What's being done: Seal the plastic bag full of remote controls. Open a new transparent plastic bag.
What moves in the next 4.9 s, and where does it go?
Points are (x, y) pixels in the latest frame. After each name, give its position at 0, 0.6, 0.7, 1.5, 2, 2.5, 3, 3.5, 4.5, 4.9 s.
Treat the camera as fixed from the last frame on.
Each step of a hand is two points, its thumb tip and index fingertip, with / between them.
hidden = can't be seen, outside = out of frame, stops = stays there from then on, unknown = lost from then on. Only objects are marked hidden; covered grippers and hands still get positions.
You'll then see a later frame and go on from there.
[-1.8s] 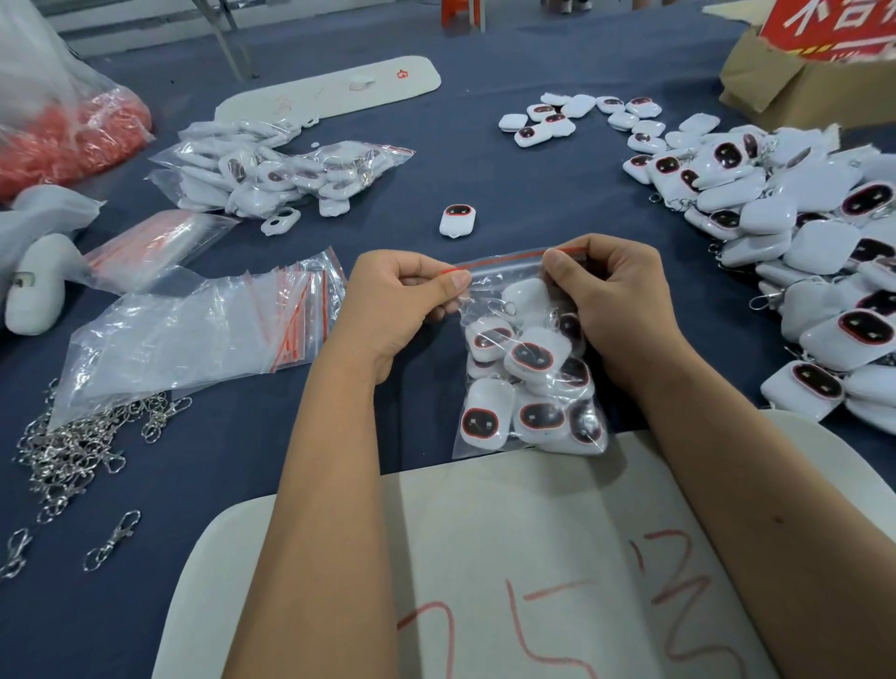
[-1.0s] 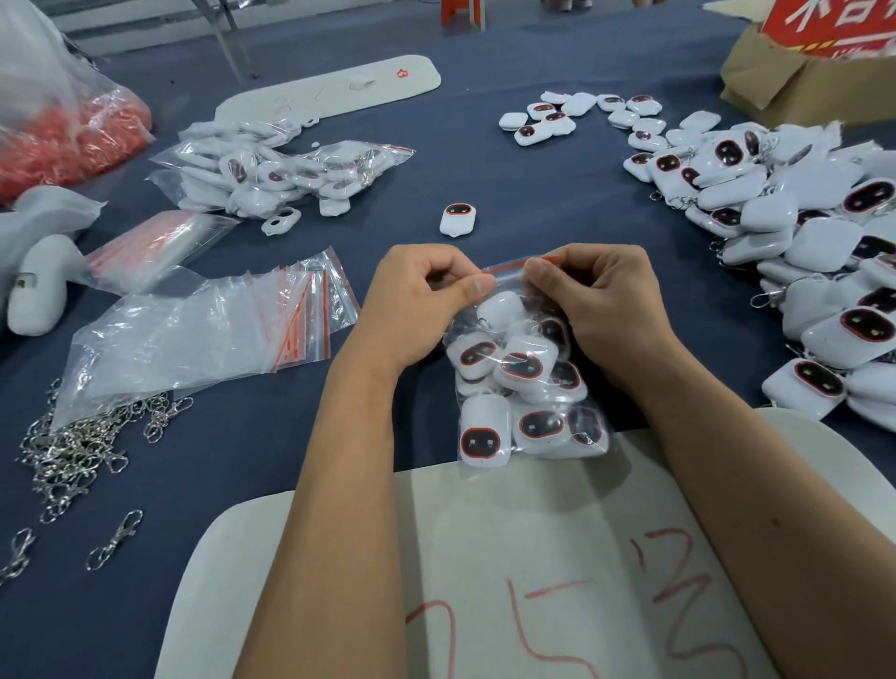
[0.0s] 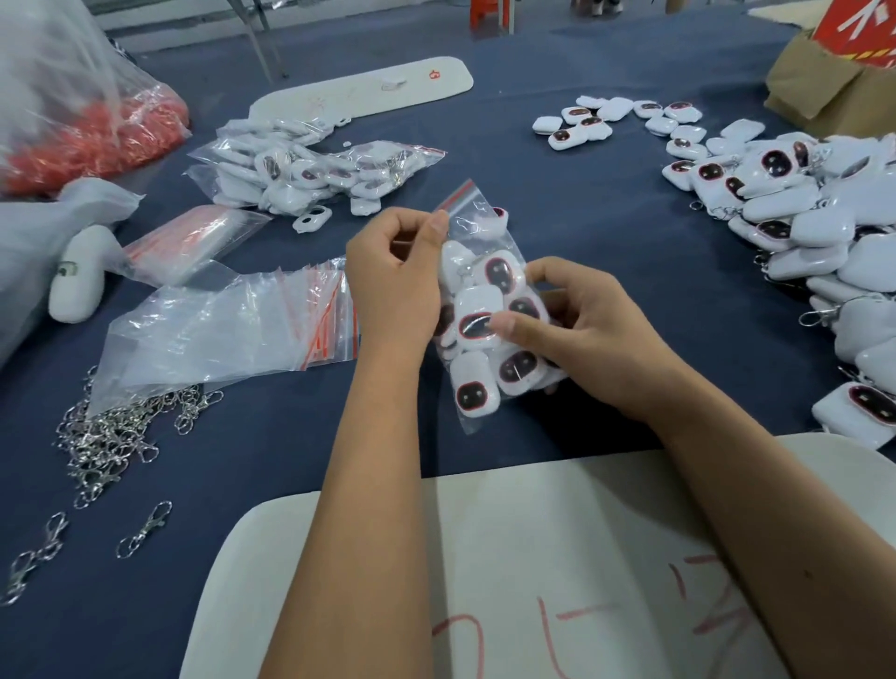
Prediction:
clear zip bag full of white remotes: (490, 319) (389, 183) (399, 189) stops
clear zip bag with red seal: hidden hidden hidden hidden hidden (297, 297) (492, 326) (526, 351) (482, 332) (393, 348)
left hand: (436, 217)/(443, 234) (410, 206)/(387, 206) (430, 208)/(413, 210) (687, 267)/(693, 268) (260, 284)/(248, 279) (251, 281)/(294, 302) (437, 275)/(429, 272) (496, 250)/(456, 256) (596, 293)/(567, 297) (503, 277)/(465, 305)
right hand: (497, 319)/(503, 301) (409, 218)/(407, 188) (430, 221)/(415, 218) (692, 279)/(678, 281) (333, 360)/(290, 301) (332, 300)/(322, 308) (554, 220)/(559, 229) (587, 318)/(614, 311) (749, 329)/(748, 296) (656, 279)/(639, 242)

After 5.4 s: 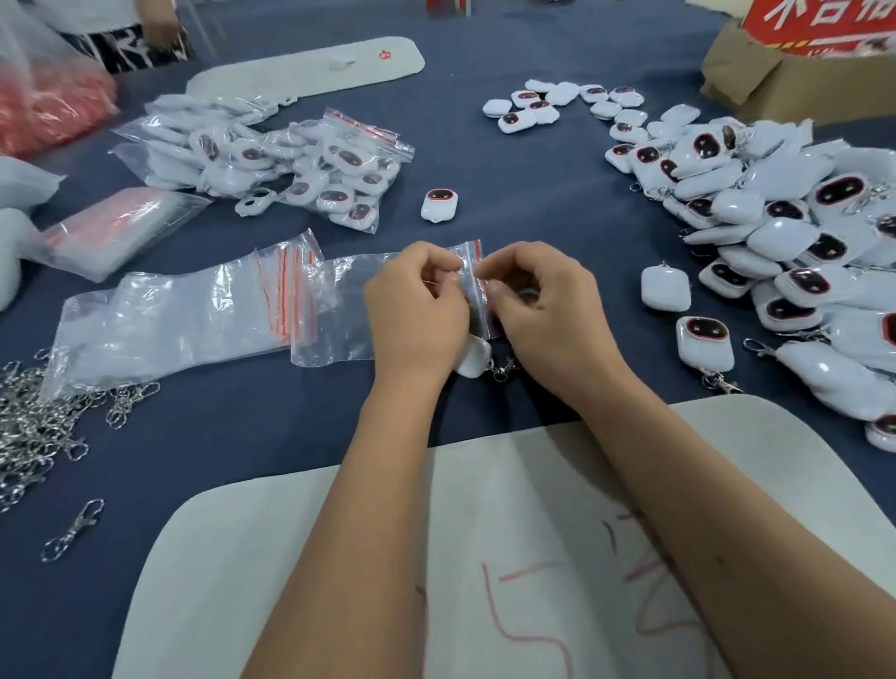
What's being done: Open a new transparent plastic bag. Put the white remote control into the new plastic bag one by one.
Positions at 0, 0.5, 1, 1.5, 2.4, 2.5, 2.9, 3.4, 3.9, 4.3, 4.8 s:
clear zip bag with red seal: (361, 308) (379, 301) stops
white remote with metal clasp: (473, 357) (489, 277) (496, 279) (501, 266) (519, 245) (516, 242) (519, 240) hidden hidden hidden hidden
white remote with metal clasp: (665, 288) (665, 288) (665, 288) (665, 288) (665, 288) (665, 288) (665, 288) (665, 288) (665, 288) (629, 288) (466, 291)
left hand: (442, 280)/(461, 272) (415, 230)/(444, 246) (466, 260)/(479, 272) (474, 244)/(490, 248) (503, 264)/(498, 255) (502, 261)/(498, 258) (499, 258)/(508, 255) (763, 21)/(777, 64) (645, 132)/(655, 137) (648, 311)/(631, 271) (437, 286)/(450, 290)
right hand: (498, 285)/(484, 282) (507, 256)/(489, 290) (519, 257)/(494, 274) (525, 247)/(505, 240) (525, 253)/(528, 233) (525, 249)/(526, 232) (519, 261)/(524, 230) (705, 102)/(706, 87) (733, 51)/(722, 40) (640, 172)/(622, 151) (465, 306)/(450, 280)

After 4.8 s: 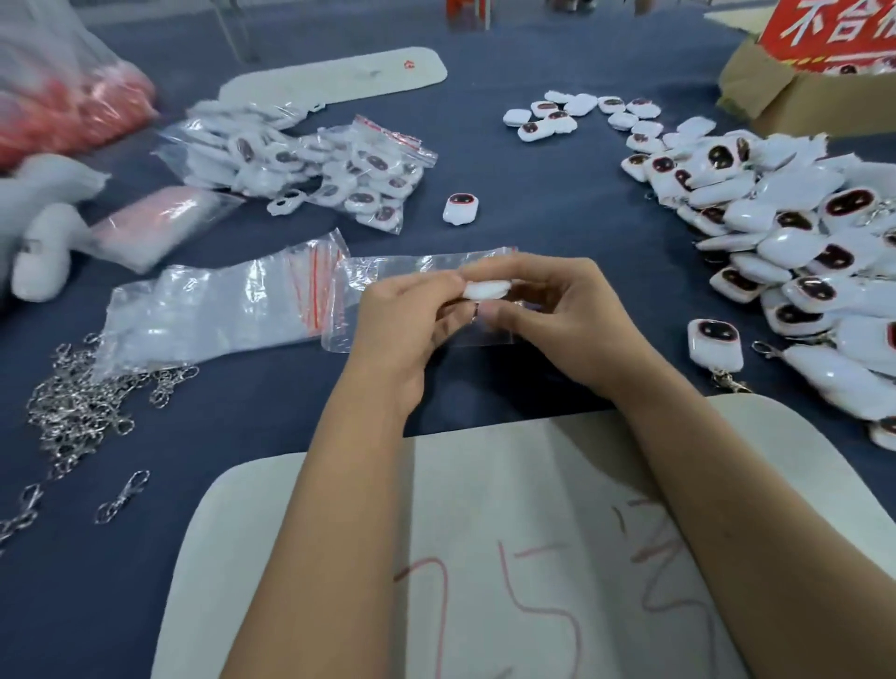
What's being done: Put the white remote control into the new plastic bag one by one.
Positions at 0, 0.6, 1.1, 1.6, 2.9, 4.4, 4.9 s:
white remote with metal clasp: (486, 290) (504, 302) (501, 290) (488, 262) hidden hidden hidden
white remote with metal clasp: (714, 344) (714, 344) (714, 344) (714, 344) (714, 344) (483, 291) (481, 294)
left hand: (459, 284)/(471, 288) (479, 281)/(489, 282) (481, 269)/(493, 262) (459, 254)/(467, 248) (705, 232)/(681, 243) (469, 288)/(480, 283) (470, 281)/(475, 282)
right hand: (486, 303)/(472, 278) (518, 266)/(507, 285) (517, 273)/(501, 266) (502, 287)/(500, 269) (754, 120)/(734, 110) (506, 283)/(485, 266) (501, 290)/(487, 266)

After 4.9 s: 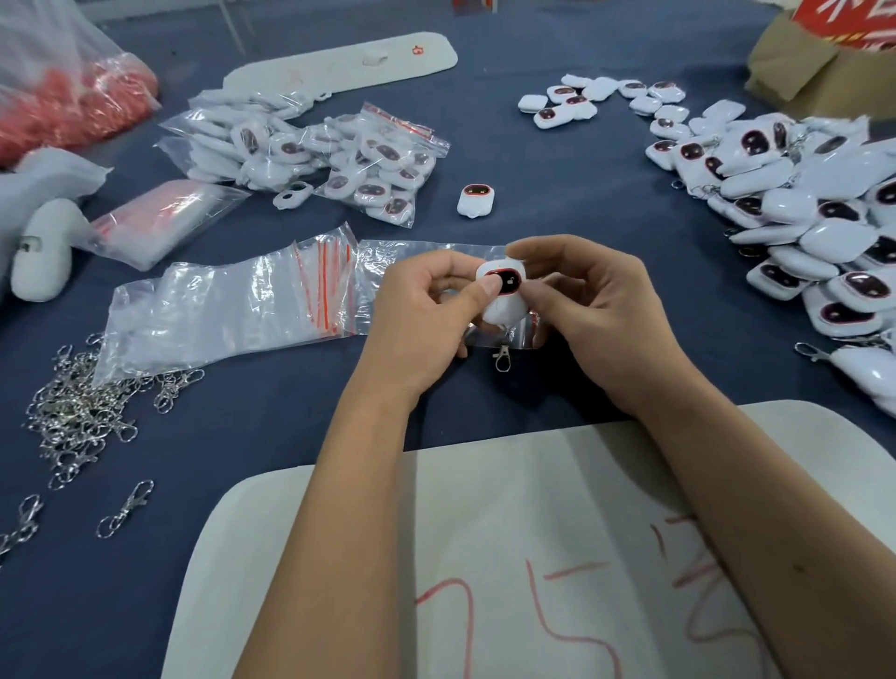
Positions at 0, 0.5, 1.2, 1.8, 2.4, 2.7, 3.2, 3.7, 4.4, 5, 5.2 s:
clear zip bag with red seal: (378, 274) (378, 274) (378, 274) (378, 274) (412, 276) (411, 271) (406, 270) (415, 277) (469, 271) (421, 264) (412, 270)
white remote with metal clasp: (503, 291) (510, 290) (511, 294) (509, 279) (600, 231) (578, 233) (585, 245) (558, 250) (573, 246) (527, 276) (551, 281)
left hand: (491, 278)/(496, 279) (502, 283)/(506, 276) (501, 289)/(503, 282) (501, 274)/(504, 264) (545, 298)/(491, 293) (504, 300)/(490, 303) (480, 288)/(490, 309) (534, 293)/(522, 287) (439, 269)/(441, 272) (508, 287)/(493, 298) (492, 285)/(490, 296)
right hand: (524, 287)/(509, 262) (525, 279)/(512, 281) (522, 283)/(515, 287) (511, 301)/(508, 281) (604, 227)/(599, 234) (591, 223)/(585, 233) (594, 231)/(600, 217) (532, 268)/(531, 289) (547, 259)/(546, 278) (541, 262)/(542, 269) (565, 264)/(555, 267)

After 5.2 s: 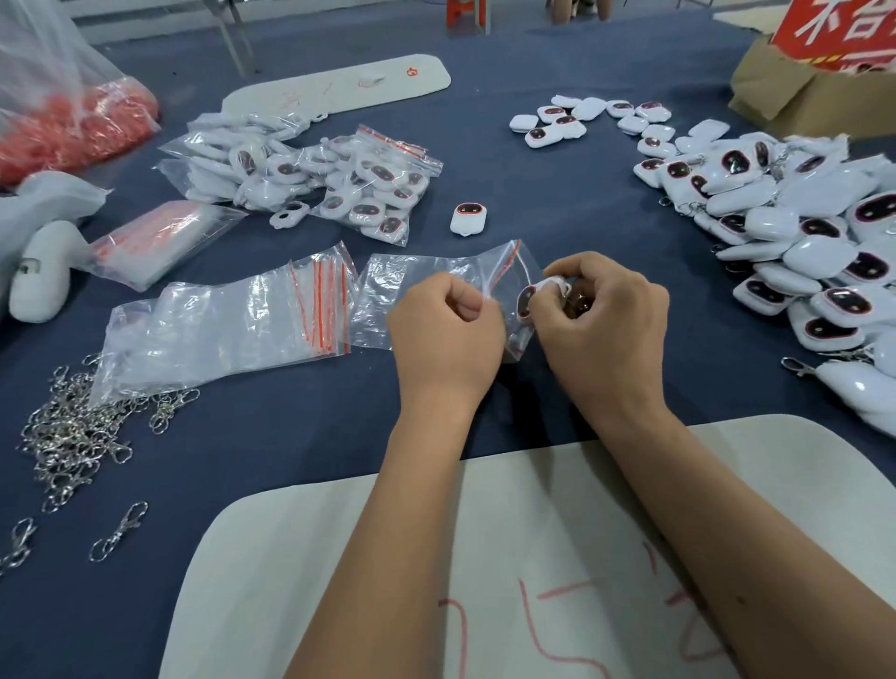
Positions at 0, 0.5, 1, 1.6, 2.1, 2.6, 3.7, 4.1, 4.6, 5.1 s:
clear zip bag with red seal: (406, 287) (399, 286) (403, 286) (397, 284) (435, 287) (509, 258) (412, 336) (396, 334) stops
white remote with metal clasp: (542, 298) hidden hidden hidden (464, 336) hidden (376, 354) stops
white remote with metal clasp: hidden hidden hidden hidden hidden hidden (559, 302) (540, 291) (534, 302) (527, 299)
left hand: (484, 303)/(482, 314) (484, 262)/(475, 308) (496, 265)/(480, 315) (481, 281)/(467, 312) (384, 246)/(394, 281) (496, 275)/(479, 311) (532, 289)/(537, 284) (523, 302)/(516, 293) (508, 294)/(520, 296) (513, 289)/(518, 290)
right hand: (555, 282)/(545, 285) (513, 286)/(495, 279) (522, 275)/(523, 281) (500, 303)/(479, 290) (585, 274)/(600, 249) (658, 297)/(706, 247) (538, 272)/(550, 279) (550, 273)/(540, 275) (553, 275)/(540, 289) (543, 281)/(531, 271)

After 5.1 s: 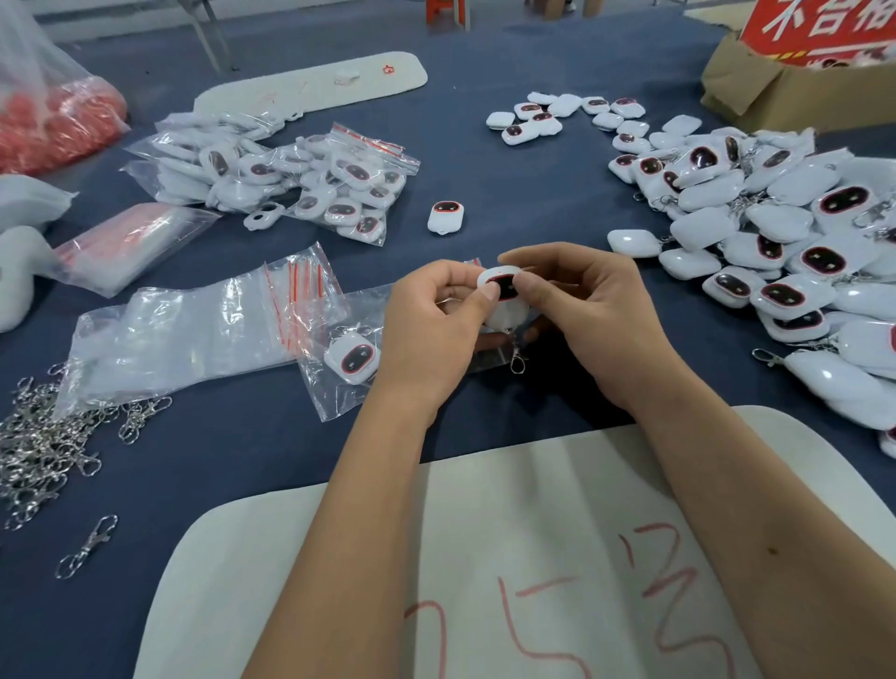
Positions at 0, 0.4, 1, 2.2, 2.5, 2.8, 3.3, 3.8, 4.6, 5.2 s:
clear zip bag with red seal: (371, 336) (371, 336) (371, 336) (361, 334) (359, 333) (368, 325) (368, 322) (387, 321) (375, 327) (375, 327)
white remote with metal clasp: (503, 297) (502, 292) (511, 292) (520, 257) (499, 306) (498, 285) hidden hidden hidden hidden
white remote with metal clasp: (634, 242) (634, 242) (634, 242) (634, 242) (634, 242) (634, 242) (634, 242) (620, 240) (510, 276) (501, 283)
left hand: (489, 287)/(494, 289) (488, 282)/(490, 280) (499, 290)/(501, 275) (454, 310)/(459, 315) (461, 308)/(469, 311) (482, 287)/(479, 299) (473, 271)/(478, 282) (496, 289)/(498, 297) (485, 268)/(489, 277) (480, 274)/(494, 282)
right hand: (518, 279)/(506, 269) (515, 283)/(502, 277) (520, 282)/(509, 285) (532, 262)/(530, 257) (519, 290)/(503, 292) (502, 282)/(513, 271) (504, 297)/(509, 293) (589, 275)/(609, 221) (545, 265)/(530, 255) (519, 287)/(496, 262)

